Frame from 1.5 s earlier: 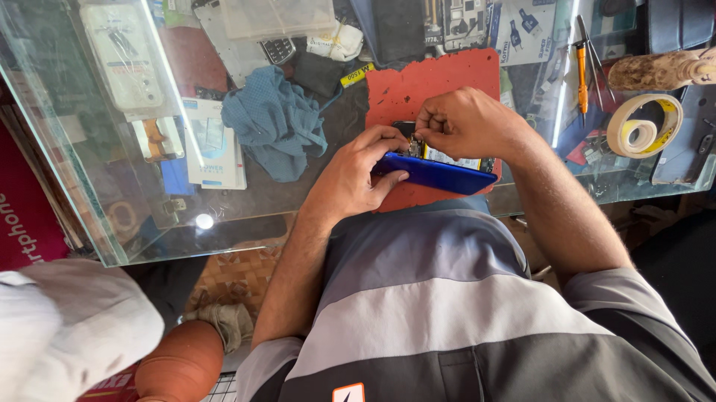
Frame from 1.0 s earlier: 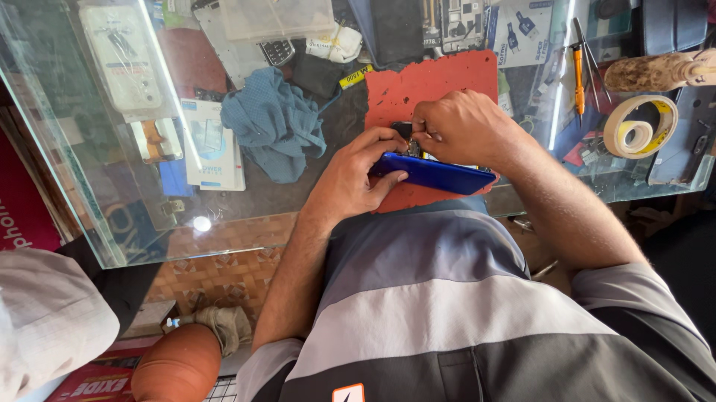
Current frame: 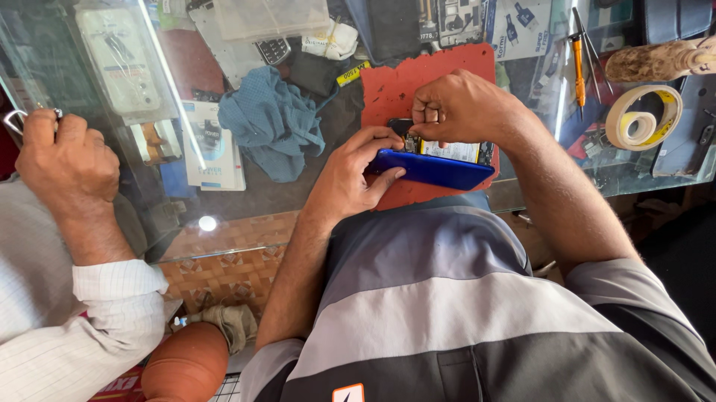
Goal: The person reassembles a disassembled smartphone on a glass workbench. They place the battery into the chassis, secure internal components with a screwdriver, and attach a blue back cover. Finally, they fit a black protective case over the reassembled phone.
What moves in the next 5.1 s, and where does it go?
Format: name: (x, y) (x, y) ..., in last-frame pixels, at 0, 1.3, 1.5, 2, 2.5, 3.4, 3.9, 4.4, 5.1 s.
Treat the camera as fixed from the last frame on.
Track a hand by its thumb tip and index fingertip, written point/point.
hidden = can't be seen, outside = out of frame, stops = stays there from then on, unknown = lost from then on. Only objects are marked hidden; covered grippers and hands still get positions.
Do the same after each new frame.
blue phone back cover: (434, 172) (437, 189) (437, 188) (437, 174) stops
right hand: (417, 132)/(427, 126) (421, 175)/(415, 164) (413, 170)/(415, 162) (418, 147)/(417, 146) (426, 150)/(424, 139) (424, 140)/(425, 133) (423, 138)/(424, 132) (418, 140)/(425, 129) (505, 101)/(509, 93)

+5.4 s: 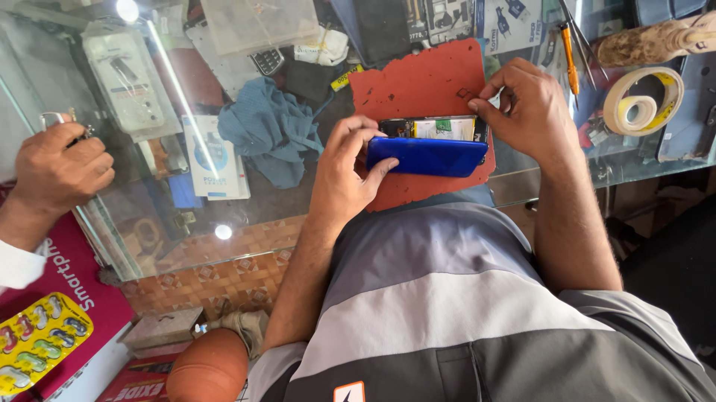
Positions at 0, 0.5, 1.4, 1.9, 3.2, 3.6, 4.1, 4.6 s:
blue phone back cover: (427, 156) (427, 144) (432, 142) (431, 142) (426, 145) (422, 152) (412, 169) (388, 163)
smartphone: (431, 133) (427, 145) (432, 143) (431, 142) (423, 147) (422, 155) (411, 171) (389, 168)
left hand: (397, 160)/(381, 135) (399, 145)/(374, 117) (395, 179)/(391, 143) (399, 175)/(397, 141) (406, 154)/(415, 135) (398, 163)/(399, 143) (404, 176)/(398, 169) (350, 198)/(350, 158)
right hand: (474, 107)/(490, 95) (463, 182)/(458, 128) (471, 178)/(467, 134) (466, 178)/(467, 130) (434, 149)/(432, 136) (448, 152)/(456, 136) (422, 165)/(425, 160) (416, 167)/(419, 151)

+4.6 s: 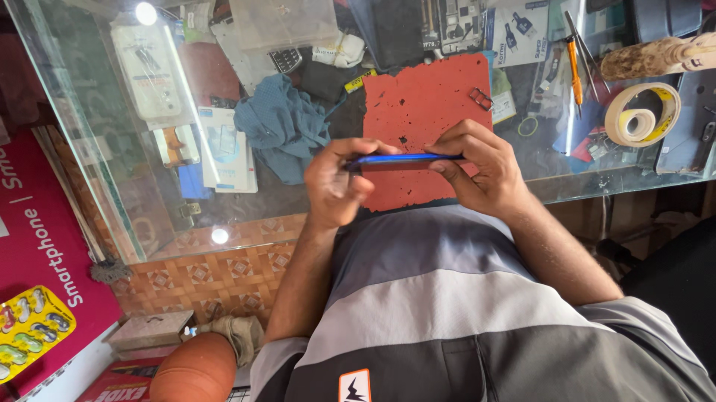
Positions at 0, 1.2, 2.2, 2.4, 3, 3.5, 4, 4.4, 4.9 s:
blue phone back cover: (405, 157) (432, 148) (395, 150) (422, 175) (411, 169) (417, 171) (440, 140) (437, 133) (436, 143)
smartphone: (405, 163) (432, 150) (395, 155) (415, 177) (408, 171) (410, 175) (431, 162) (427, 141) (427, 148)
small SIM card tray: (480, 98) (480, 98) (480, 98) (480, 98) (480, 98) (480, 98) (480, 98) (482, 103) (448, 136)
left hand: (368, 185)/(371, 149) (408, 158)/(408, 146) (388, 156)/(383, 139) (394, 181)/(402, 168) (394, 173)/(397, 158) (414, 176)/(418, 163) (420, 162)/(417, 144) (429, 147)/(424, 134) (435, 157)/(430, 138)
right hand: (430, 165)/(434, 150) (465, 149)/(468, 137) (439, 166)/(437, 156) (433, 195)/(436, 151) (439, 183)/(443, 161) (440, 184)/(453, 152) (488, 130)/(490, 122) (493, 108)/(501, 101) (482, 139)/(456, 132)

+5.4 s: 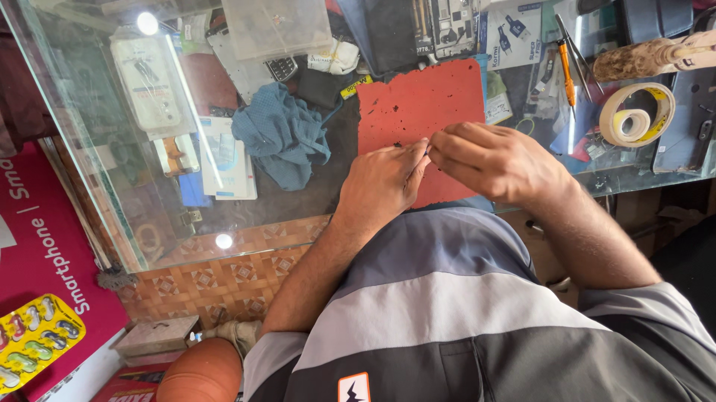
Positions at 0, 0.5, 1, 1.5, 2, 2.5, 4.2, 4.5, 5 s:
blue phone back cover: (431, 148) (430, 149) (431, 146) (429, 146) (442, 158) (441, 152) (383, 183) (388, 175) (448, 106)
smartphone: (421, 154) (424, 152) (425, 151) (425, 150) (437, 161) (436, 155) (355, 178) (365, 174) (419, 118)
black flip phone case: hidden hidden hidden hidden hidden hidden (506, 27) (400, 120) (380, 126)
left hand: (427, 159)/(424, 140) (431, 162)/(425, 142) (429, 159)/(424, 142) (428, 158)/(422, 145) (439, 169)/(434, 151) (431, 168)/(423, 156) (344, 155)/(354, 152) (341, 153)/(366, 145) (387, 114)/(377, 83)
right hand: (452, 164)/(437, 149) (460, 144)/(442, 142) (455, 138)/(441, 136) (470, 151)/(437, 147) (450, 155)/(449, 145) (461, 163)/(445, 142) outside (442, 90)/(434, 69) (425, 141)/(432, 128)

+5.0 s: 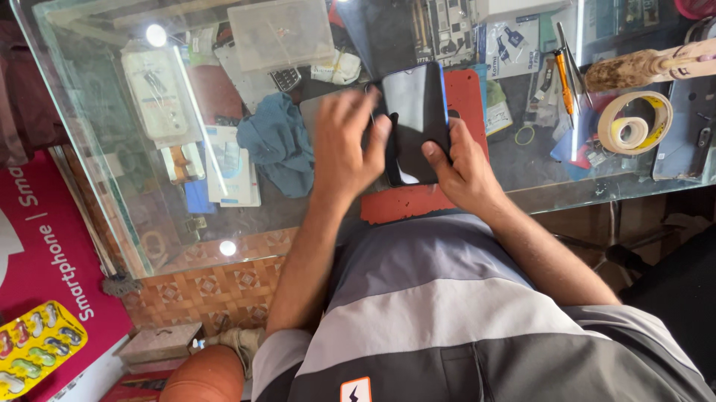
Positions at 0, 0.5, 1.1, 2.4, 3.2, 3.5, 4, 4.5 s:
blue phone back cover: (444, 112) (408, 98) (374, 125) hidden hidden hidden hidden hidden
smartphone: (416, 124) (396, 134) (383, 153) (393, 120) hidden hidden hidden hidden
black flip phone case: (378, 132) (382, 142) (371, 170) (383, 131) (392, 149) (403, 160) (405, 153) (431, 130)
left hand: (385, 120)/(375, 90) (368, 89)/(367, 84) (375, 124)/(365, 112) (341, 137)/(372, 121) (370, 130)/(419, 122) (406, 141)/(452, 177) (383, 145)/(435, 148) (399, 162)/(405, 122)
right hand: (423, 145)/(429, 133) (405, 155)/(424, 110) (410, 166)/(402, 131) (423, 166)/(422, 128) (443, 145)/(444, 113) (431, 124)/(419, 109) (436, 110)/(424, 91) (435, 137)/(448, 99)

